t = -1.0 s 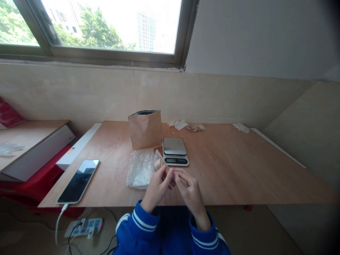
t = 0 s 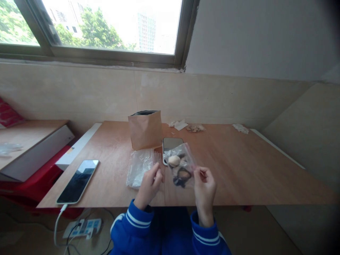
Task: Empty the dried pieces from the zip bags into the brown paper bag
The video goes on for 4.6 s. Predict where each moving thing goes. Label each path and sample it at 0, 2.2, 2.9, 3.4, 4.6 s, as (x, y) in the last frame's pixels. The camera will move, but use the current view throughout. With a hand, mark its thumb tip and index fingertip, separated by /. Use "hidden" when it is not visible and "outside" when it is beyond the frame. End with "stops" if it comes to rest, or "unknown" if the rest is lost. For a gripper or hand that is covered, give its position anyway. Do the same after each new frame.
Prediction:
clear zip bag with red seal: (180, 165) (151, 161) (152, 164) (153, 165) (152, 159)
pale dried pieces: (174, 160) hidden (152, 159) (154, 161) (149, 109)
dark dried pieces: (182, 177) (150, 168) (152, 173) (153, 174) (150, 166)
left hand: (163, 169)/(163, 179) (148, 158)/(152, 156) (146, 159)/(147, 162) (145, 160)/(146, 162) (141, 160)/(144, 162)
right hand: (192, 167)/(190, 170) (149, 158)/(146, 153) (148, 162)/(149, 160) (151, 166)/(151, 164) (142, 110)/(144, 108)

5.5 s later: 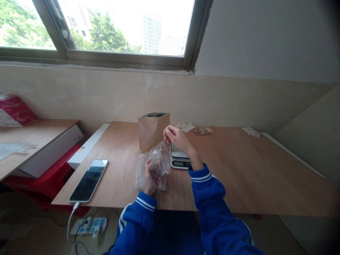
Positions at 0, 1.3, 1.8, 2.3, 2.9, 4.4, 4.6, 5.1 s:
clear zip bag with red seal: (160, 159) (164, 152) (166, 155) (162, 156) (161, 159) (164, 166) (164, 166) (154, 168)
dark dried pieces: (156, 167) (161, 159) (168, 158) (172, 150) (150, 112) hidden hidden hidden
zip bag of dried pieces: (203, 130) (203, 130) (203, 130) (203, 130) (203, 130) (205, 130) (205, 131) (221, 153)
left hand: (151, 162)/(152, 159) (161, 163)/(158, 157) (158, 163)/(155, 164) (154, 161)/(151, 163) (153, 161)/(151, 163) (156, 166)/(155, 167) (157, 162)/(157, 167) (142, 172)/(137, 166)
right hand: (166, 129)/(164, 136) (162, 154)/(160, 154) (160, 163)/(158, 159) (174, 149)/(170, 149) (153, 110)/(150, 110) (198, 135)/(198, 133) (201, 135)/(201, 135) (232, 154)/(235, 154)

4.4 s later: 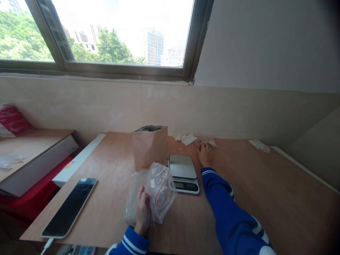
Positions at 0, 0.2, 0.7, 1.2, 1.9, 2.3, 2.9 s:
clear zip bag with red seal: (160, 188) (160, 188) (148, 191) (148, 191) (146, 198) stops
zip bag of dried pieces: (207, 143) (208, 145) (227, 172) (244, 223) (201, 223) (174, 188) (174, 192)
left hand: (151, 189)/(149, 190) (151, 185)/(151, 191) (133, 197)/(128, 188) (154, 196)/(156, 181) (196, 225)/(196, 230) (179, 198)/(181, 198) (183, 207)/(184, 216)
right hand: (200, 148)/(200, 145) (204, 148)/(203, 148) (240, 175)/(243, 175) (280, 231)/(281, 230) (211, 200)/(210, 201) (179, 207)/(176, 197) (194, 204)/(193, 207)

